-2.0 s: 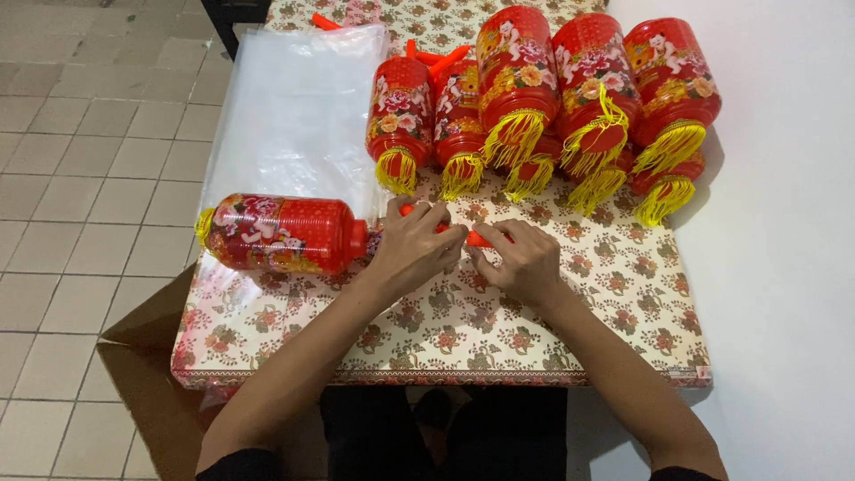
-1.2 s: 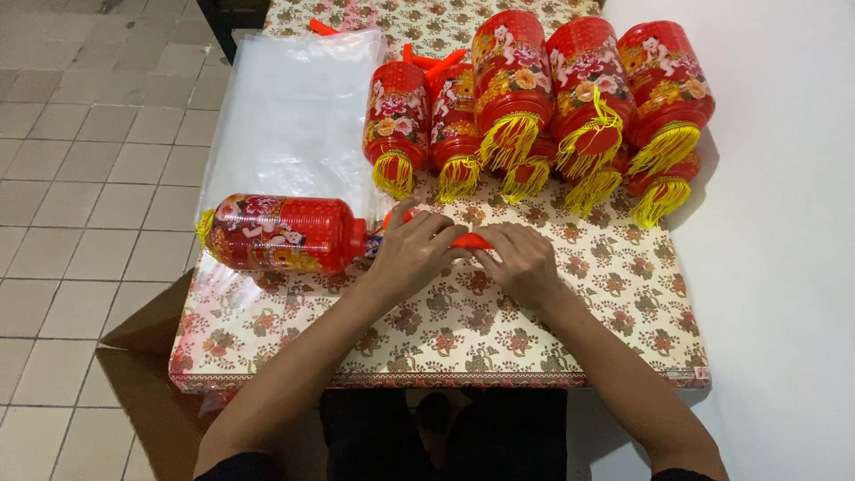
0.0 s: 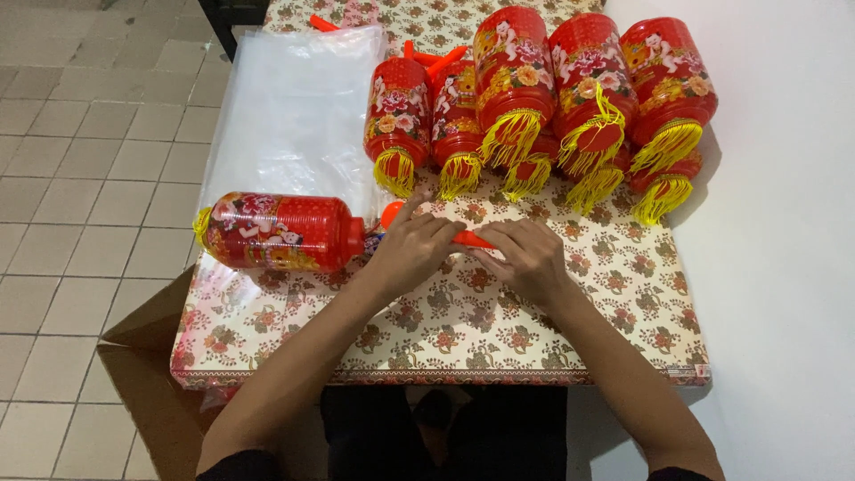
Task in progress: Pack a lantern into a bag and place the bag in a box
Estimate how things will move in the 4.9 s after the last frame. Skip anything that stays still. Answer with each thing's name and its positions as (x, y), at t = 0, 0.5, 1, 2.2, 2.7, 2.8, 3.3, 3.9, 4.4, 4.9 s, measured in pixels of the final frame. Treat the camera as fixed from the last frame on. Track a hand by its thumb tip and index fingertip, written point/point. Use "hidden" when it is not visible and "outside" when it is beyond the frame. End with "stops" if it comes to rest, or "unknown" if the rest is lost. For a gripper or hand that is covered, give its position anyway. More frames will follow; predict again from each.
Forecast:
red lantern with yellow tassel and orange handle: (279, 231) (279, 231) (275, 235) (269, 234) (265, 240) (269, 235) (284, 224) (481, 211) (508, 228) (517, 245)
left hand: (468, 252)/(461, 230) (468, 251)/(462, 231) (464, 239)/(458, 217) (464, 246)/(455, 227) (423, 247)/(423, 186) (391, 226)/(370, 169) (325, 270)/(299, 176) (474, 209)/(492, 164) (513, 244)/(484, 160) (511, 252)/(507, 182)
right hand: (475, 248)/(478, 233) (484, 235)/(480, 231) (519, 214)/(504, 211) (484, 228)/(486, 239) (469, 244)/(478, 253) (475, 230)/(478, 250) (467, 238)/(468, 221) (525, 196)/(501, 209) (571, 210)/(506, 178) (523, 296)/(574, 180)

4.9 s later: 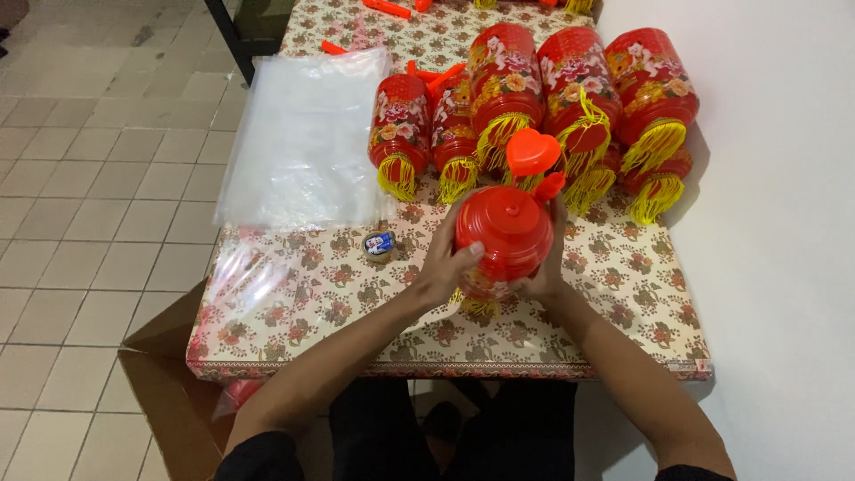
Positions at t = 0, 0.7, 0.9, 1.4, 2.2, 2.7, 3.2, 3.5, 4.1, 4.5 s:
red lantern with yellow tassel and orange handle: (498, 243) (494, 255) (505, 250) (512, 241) (506, 238) (512, 249) (520, 260) (523, 265) (521, 258) (517, 256)
left hand: (487, 246)/(488, 186) (450, 211)/(481, 212) (456, 209)/(488, 201) (501, 266)/(490, 189) (497, 255)/(484, 191) (486, 265)/(484, 208) (492, 269)/(500, 225) (499, 269)/(502, 235) (509, 271)/(496, 253) (514, 275)/(506, 234)
right hand: (506, 292)/(551, 184) (498, 296)/(559, 189) (499, 293)/(566, 189) (490, 293)/(575, 194) (530, 264)/(558, 203) (546, 267)/(563, 220) (555, 278)/(559, 236) (555, 282)/(550, 242) (532, 306)/(525, 272) (519, 294)/(515, 259)

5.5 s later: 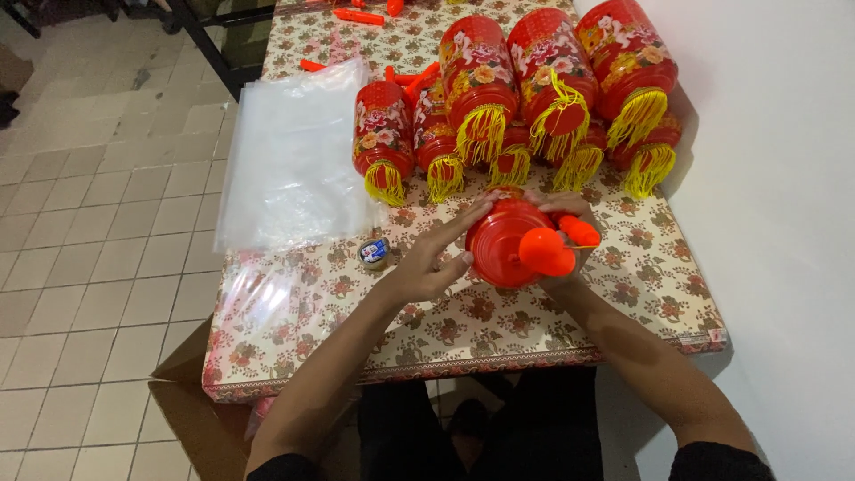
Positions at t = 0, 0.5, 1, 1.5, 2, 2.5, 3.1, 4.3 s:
red lantern with yellow tassel and orange handle: (509, 239) (509, 240) (503, 236) (469, 214) (528, 182) (512, 190) (543, 187) (539, 197)
left hand: (475, 253)/(493, 208) (494, 281)/(501, 207) (520, 295)/(481, 198) (461, 265)/(415, 179) (504, 268)/(480, 193) (488, 255)/(474, 205) (471, 242)/(485, 215) (475, 274)/(482, 190)
right hand: (533, 251)/(528, 216) (502, 252)/(513, 208) (491, 263)/(515, 204) (466, 271)/(498, 194) (550, 189)/(538, 147) (544, 178)/(556, 156) (550, 185)/(547, 161) (603, 269)/(602, 229)

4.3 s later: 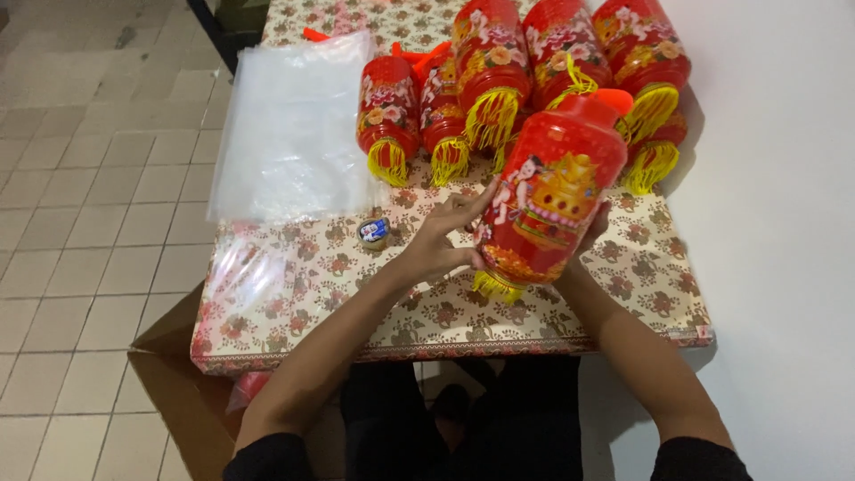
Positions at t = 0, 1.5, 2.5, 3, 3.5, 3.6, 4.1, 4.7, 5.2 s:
red lantern with yellow tassel and orange handle: (550, 196) (454, 172) (450, 170) (447, 169) (449, 171) (450, 171) (455, 175) (471, 170) (495, 188)
left hand: (482, 271)/(494, 185) (472, 218)/(414, 141) (418, 190)/(403, 138) (396, 180)/(438, 175) (395, 180)/(442, 177) (395, 181)/(442, 180) (427, 204)/(401, 136) (448, 215)/(411, 144) (478, 249)/(439, 158)
right hand: (608, 273)/(607, 233) (459, 246)/(532, 152) (490, 250)/(500, 191) (476, 248)/(487, 199) (483, 248)/(490, 204) (487, 249)/(493, 208) (508, 240)/(506, 207) (493, 235)/(520, 164) (495, 237)/(537, 163)

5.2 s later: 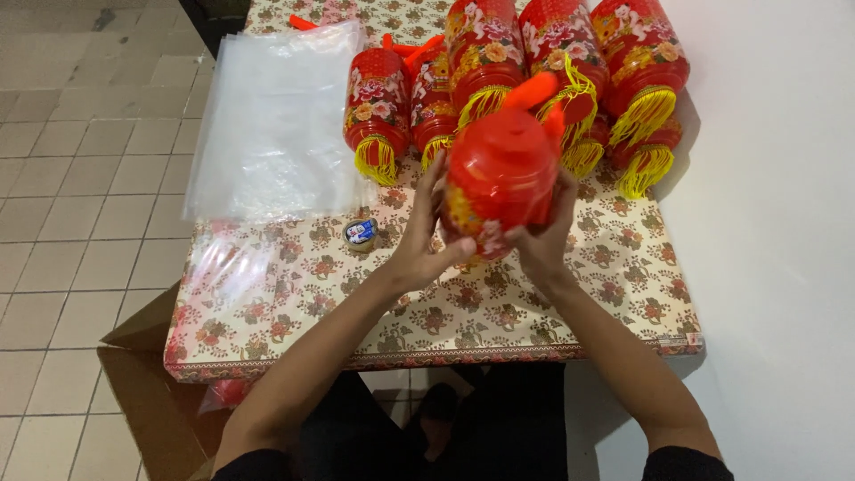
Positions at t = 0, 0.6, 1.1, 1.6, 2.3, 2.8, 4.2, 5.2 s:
red lantern with yellow tassel and orange handle: (497, 184) (493, 200) (475, 212) (474, 232) (470, 224) (462, 227) (462, 208) (468, 198)
left hand: (479, 247)/(441, 152) (445, 218)/(444, 161) (431, 219)/(442, 160) (424, 198)/(445, 179) (438, 229)/(450, 165) (421, 186)/(445, 175) (433, 197)/(437, 158) (386, 166)/(441, 147)
right hand: (496, 235)/(540, 161) (509, 253)/(533, 174) (491, 264)/(520, 189) (475, 269)/(523, 207) (478, 265)/(517, 209) (471, 263)/(501, 212) (462, 250)/(497, 204) (473, 243)/(510, 183)

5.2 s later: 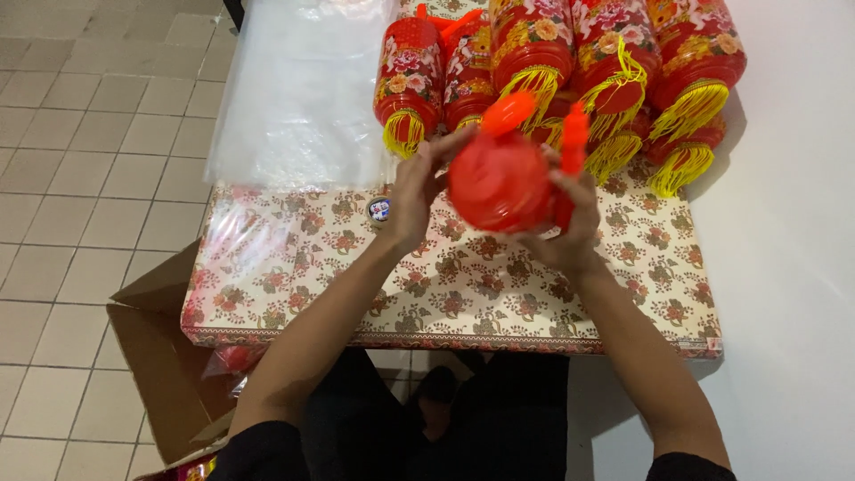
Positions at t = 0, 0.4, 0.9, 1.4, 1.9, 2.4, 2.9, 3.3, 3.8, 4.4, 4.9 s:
red lantern with yellow tassel and orange handle: (501, 182) (587, 158) (584, 156) (621, 148) (650, 140) (551, 172) (478, 163) (456, 154) (447, 142) (436, 130) (441, 133)
left hand: (421, 141)/(477, 125) (525, 258)/(524, 166) (523, 252)/(522, 178) (517, 235)/(522, 229) (524, 246)/(530, 243) (521, 232)/(491, 135) (416, 162)/(476, 157) (394, 143)/(459, 133) (385, 138)/(447, 129) (369, 133)/(439, 115) (374, 135)/(443, 120)
right hand: (500, 228)/(546, 169) (643, 179)/(596, 134) (646, 174)/(601, 131) (674, 173)/(628, 130) (706, 171)/(655, 123) (615, 208)/(596, 135) (521, 190)/(539, 161) (515, 196)/(512, 169) (490, 257)/(491, 258) (484, 271)/(483, 261) (480, 248)/(483, 247)

